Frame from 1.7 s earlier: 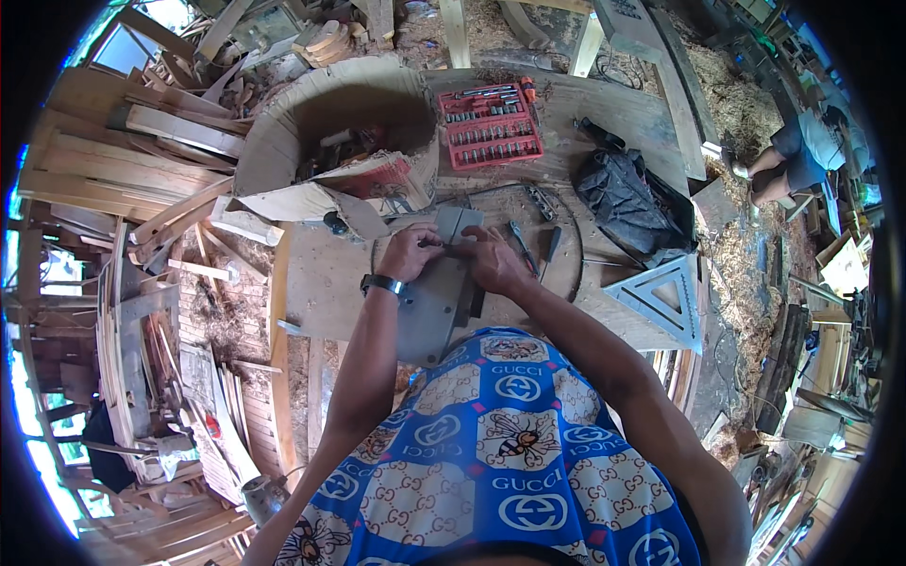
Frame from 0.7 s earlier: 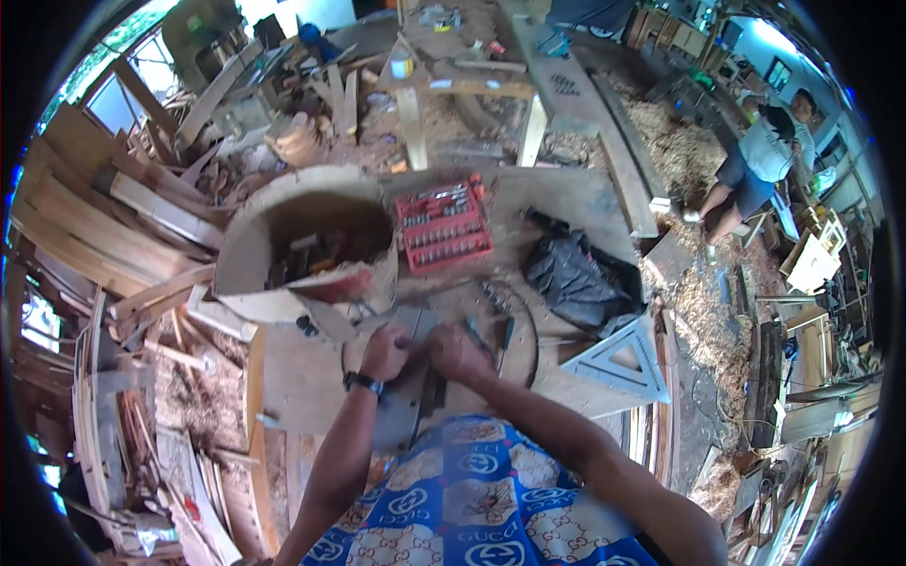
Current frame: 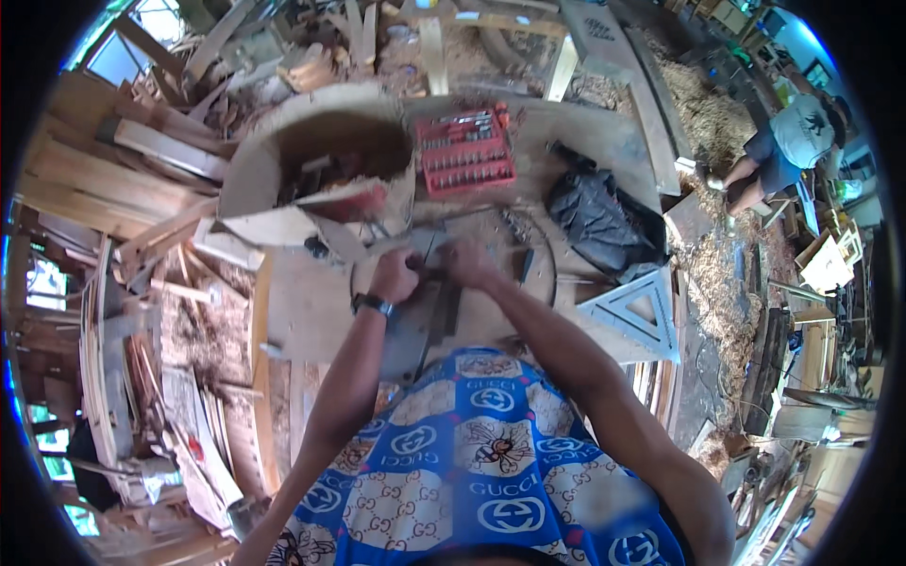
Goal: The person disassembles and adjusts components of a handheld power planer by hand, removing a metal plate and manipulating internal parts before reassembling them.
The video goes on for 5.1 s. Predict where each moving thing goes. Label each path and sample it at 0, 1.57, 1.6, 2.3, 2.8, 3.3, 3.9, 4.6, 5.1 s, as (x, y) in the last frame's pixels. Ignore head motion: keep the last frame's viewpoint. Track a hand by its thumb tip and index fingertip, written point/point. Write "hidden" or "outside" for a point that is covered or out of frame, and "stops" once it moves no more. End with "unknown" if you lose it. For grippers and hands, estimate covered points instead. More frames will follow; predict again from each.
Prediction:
left hand: (416, 272)/(416, 258) (421, 290)/(402, 275) (422, 290)/(402, 275) (428, 289)/(407, 281) (426, 291)/(405, 285) (431, 291)/(407, 279) (431, 286)/(412, 276) (416, 264)/(406, 256) (417, 267)/(415, 257)
right hand: (446, 255)/(441, 250) (407, 222)/(409, 224) (408, 220)/(410, 222) (411, 239)/(410, 201) (408, 233)/(406, 201) (408, 236)/(411, 195) (418, 232)/(417, 188) (453, 217)/(446, 213) (445, 258)/(441, 257)

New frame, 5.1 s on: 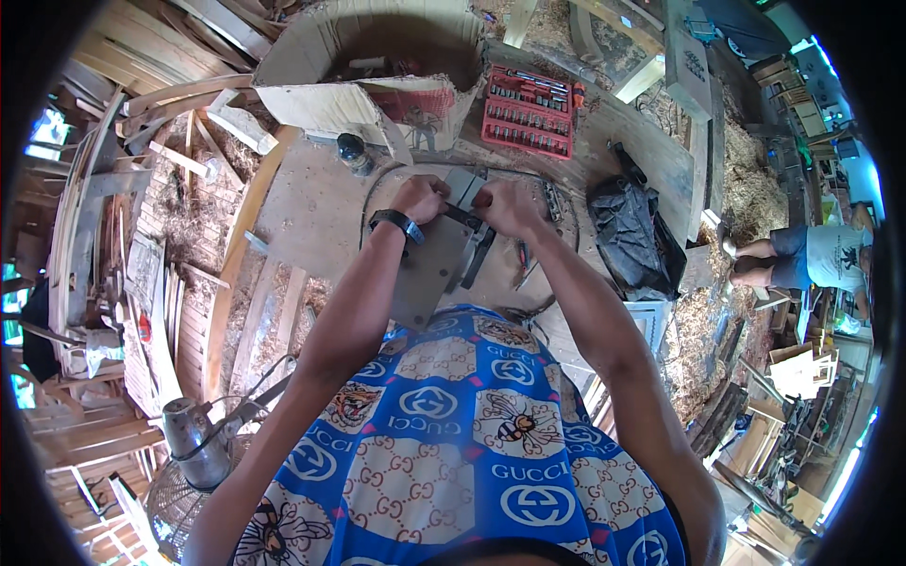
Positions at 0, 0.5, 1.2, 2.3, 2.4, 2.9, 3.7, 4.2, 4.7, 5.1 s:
left hand: (446, 205)/(446, 194) (443, 204)/(444, 194) (448, 202)/(448, 194) (444, 199)/(446, 190) (443, 199)/(447, 191) (457, 220)/(458, 203) (455, 218)/(458, 209) (440, 198)/(448, 200) stops
right hand: (481, 207)/(476, 204) (474, 209)/(464, 202) (470, 211)/(461, 207) (464, 211)/(475, 206) (459, 211)/(472, 207) (447, 195)/(469, 215) (470, 212)/(467, 208) (462, 212)/(462, 202) (454, 214)/(469, 209) (451, 214)/(466, 207)

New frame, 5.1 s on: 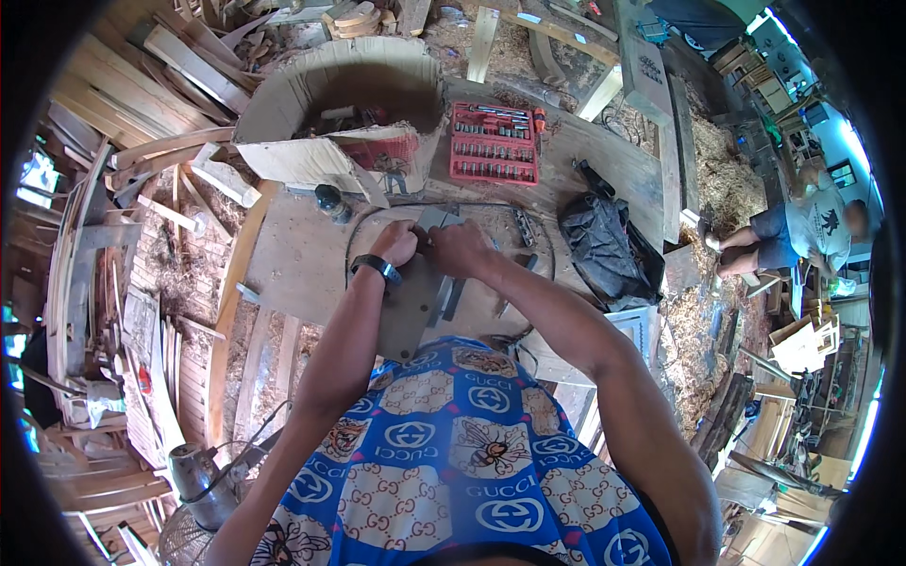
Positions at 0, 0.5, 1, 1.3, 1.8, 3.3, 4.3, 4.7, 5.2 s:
left hand: (409, 236)/(421, 239) (409, 237)/(420, 238) (409, 237)/(421, 238) (408, 237)/(419, 239) (410, 238)/(420, 239) (413, 237)/(422, 240) (400, 233)/(405, 233) stops
right hand: (424, 253)/(439, 244) (424, 253)/(438, 245) (425, 249)/(436, 249) (423, 248)/(441, 249) (461, 248)/(458, 243) (440, 260)/(453, 255) (439, 245)/(440, 241) (445, 251)/(437, 246) (446, 256)/(445, 249)

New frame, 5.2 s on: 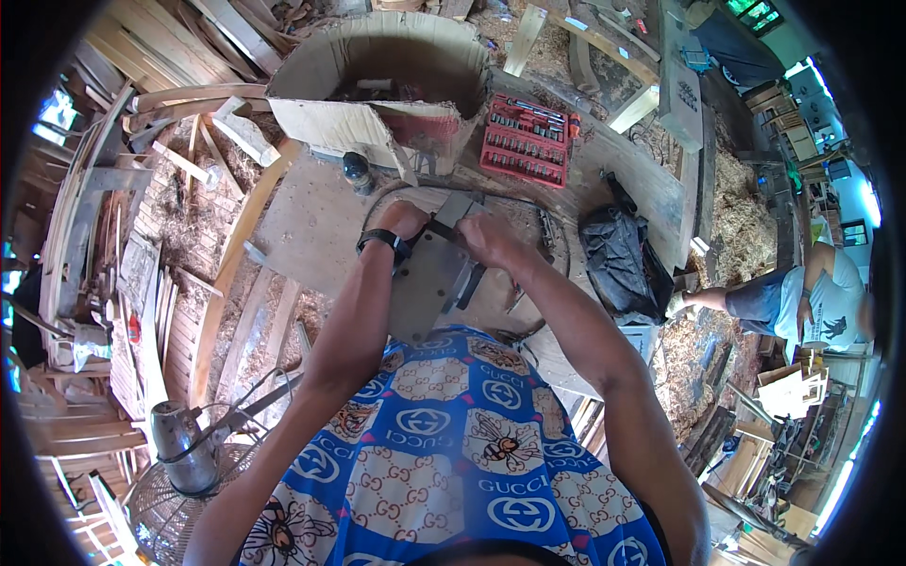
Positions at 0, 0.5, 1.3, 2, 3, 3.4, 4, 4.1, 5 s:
grey handheld power planer: (430, 270) (429, 270) (430, 270) (402, 266) (410, 254) (406, 256) (426, 276) (428, 278) (420, 277)
left hand: (419, 216)/(424, 217) (423, 217)/(420, 217) (426, 217)/(418, 217) (394, 215)/(390, 217) (400, 205)/(389, 210) (395, 210)/(386, 210) (420, 223)/(417, 225) (420, 224)/(419, 225) (414, 220)/(412, 223)
right hand: (468, 244)/(467, 237) (464, 240)/(468, 235) (464, 236)/(468, 231) (430, 219)/(432, 221) (427, 216)/(427, 214) (424, 209)/(420, 204) (442, 224)/(441, 216) (446, 227)/(442, 218) (438, 234)/(436, 228)

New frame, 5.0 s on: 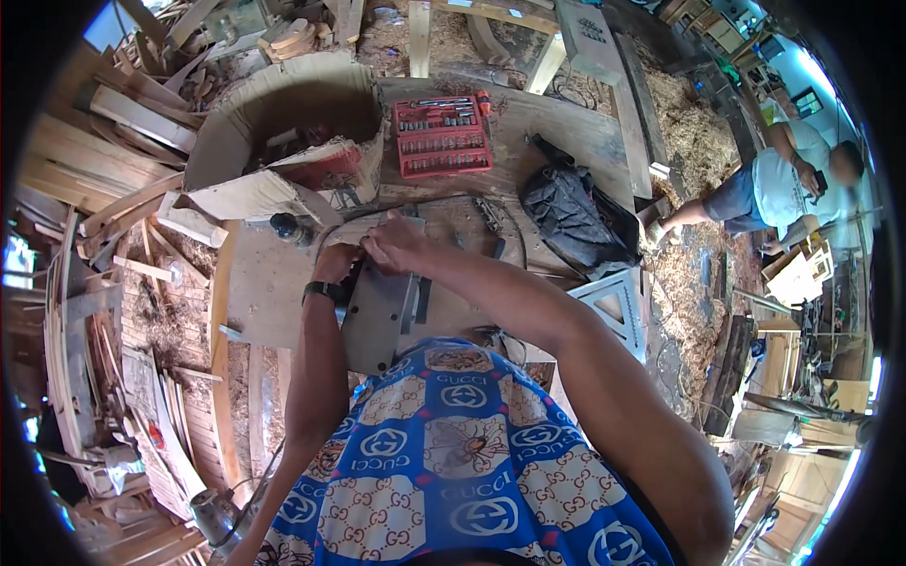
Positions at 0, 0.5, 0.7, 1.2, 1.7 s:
left hand: (359, 253)/(359, 256) (353, 256)/(355, 254) (354, 255)/(359, 260) (355, 326)/(351, 313) (350, 337)/(351, 332)
right hand: (382, 259)/(378, 255) (366, 255)/(367, 250) (392, 224)/(392, 225) (526, 271)/(523, 280) (492, 294)/(493, 294)

